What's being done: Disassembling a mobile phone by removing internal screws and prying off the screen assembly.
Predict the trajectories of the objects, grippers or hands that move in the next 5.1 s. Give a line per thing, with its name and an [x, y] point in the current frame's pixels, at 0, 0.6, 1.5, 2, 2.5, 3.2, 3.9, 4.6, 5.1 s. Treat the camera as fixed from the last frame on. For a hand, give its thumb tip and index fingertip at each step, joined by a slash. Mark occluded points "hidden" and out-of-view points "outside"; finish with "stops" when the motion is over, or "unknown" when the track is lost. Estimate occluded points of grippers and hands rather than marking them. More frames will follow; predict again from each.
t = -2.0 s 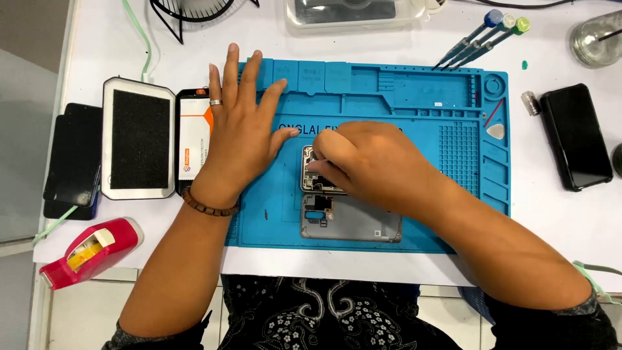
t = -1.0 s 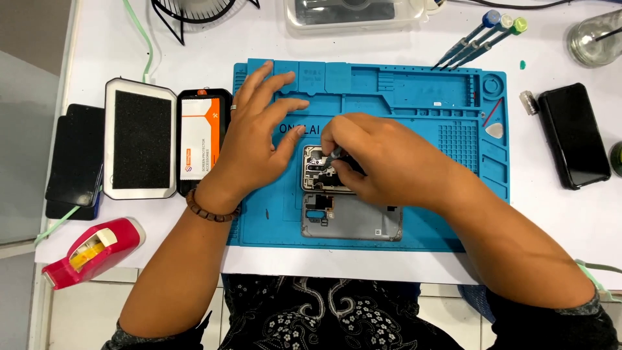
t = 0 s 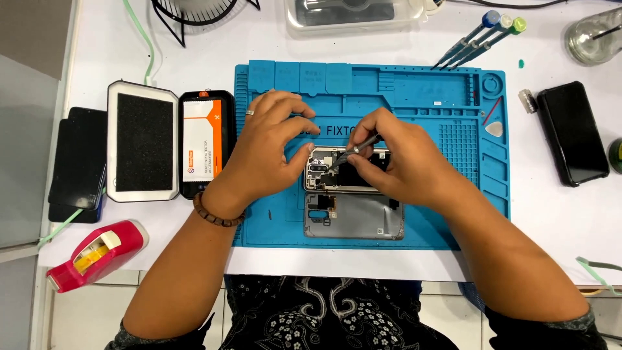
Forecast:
silver precision screwdriver: [355, 151] [354, 152] [354, 152] [356, 151] [375, 124] [379, 122] [376, 134] stops
razor blade: [527, 100] [527, 100] [527, 100] [527, 100] [527, 100] [527, 100] [527, 100] [525, 95] [417, 148]
tiny screw: hidden hidden hidden hidden [326, 151] hidden hidden hidden [345, 167]
left hand: [309, 145]/[317, 136] [310, 147]/[316, 137] [310, 148]/[316, 139] [311, 149]/[317, 140] [323, 156]/[327, 153] [317, 137]/[321, 144] [326, 151]/[328, 149] [331, 153]/[330, 154] [341, 171]/[343, 171]
right hand: [355, 159]/[359, 145] [355, 158]/[358, 143] [356, 157]/[360, 144] [357, 156]/[361, 141] [375, 127]/[392, 108] [383, 128]/[391, 124] [531, 96]/[547, 74] [524, 99]/[530, 95] [415, 161]/[419, 136]

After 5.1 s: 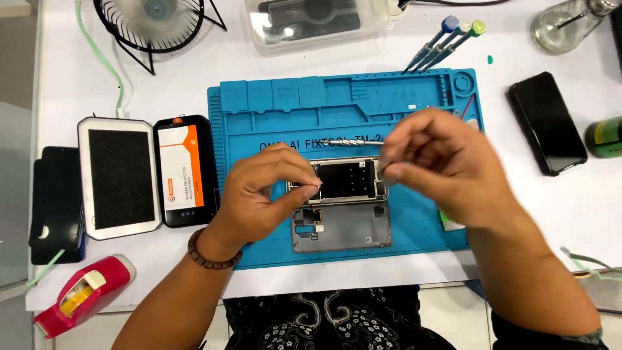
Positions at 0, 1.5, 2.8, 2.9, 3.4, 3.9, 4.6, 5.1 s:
razor blade: [387, 161] [338, 187] stops
tiny screw: [320, 186] [334, 198] stops
left hand: [315, 190]/[318, 189] [331, 200]/[331, 200] stops
right hand: [388, 172]/[388, 149] [342, 196]/[344, 176] [342, 199]/[345, 174] stops

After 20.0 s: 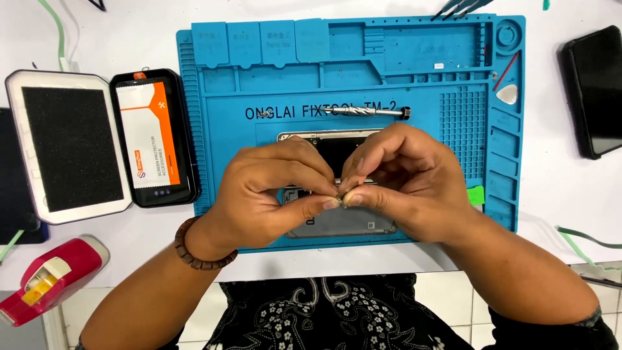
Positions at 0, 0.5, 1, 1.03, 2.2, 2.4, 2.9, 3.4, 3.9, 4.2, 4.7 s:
silver precision screwdriver: [365, 111] [365, 111] [365, 111] [365, 111] [365, 111] [365, 111] [365, 111] [361, 113] [365, 105] [387, 121] [290, 159]
razor blade: [350, 189] [350, 188] [378, 159] [384, 153] [456, 66] [472, 57] [469, 54] [473, 63] stops
tiny screw: [340, 198] [340, 198] [328, 193] [327, 192] hidden hidden hidden hidden hidden hidden hidden
left hand: [339, 202]/[335, 201] [340, 202]/[334, 199] [324, 196]/[324, 191] [323, 196]/[324, 190] [308, 165]/[309, 168] [295, 149]/[299, 156] [240, 104]/[243, 114] [260, 107]/[260, 111] [282, 146]/[280, 154] [294, 174]/[289, 154] [292, 182]/[282, 154]
right hand: [351, 199]/[363, 174] [350, 197]/[364, 169] [380, 165]/[395, 133] [385, 160]/[402, 128] [469, 70]/[482, 43] [476, 59]/[495, 27] [480, 58]/[500, 37] [389, 119]/[391, 108] [400, 108]/[398, 103] [409, 96]/[412, 79] [304, 122]/[306, 122]

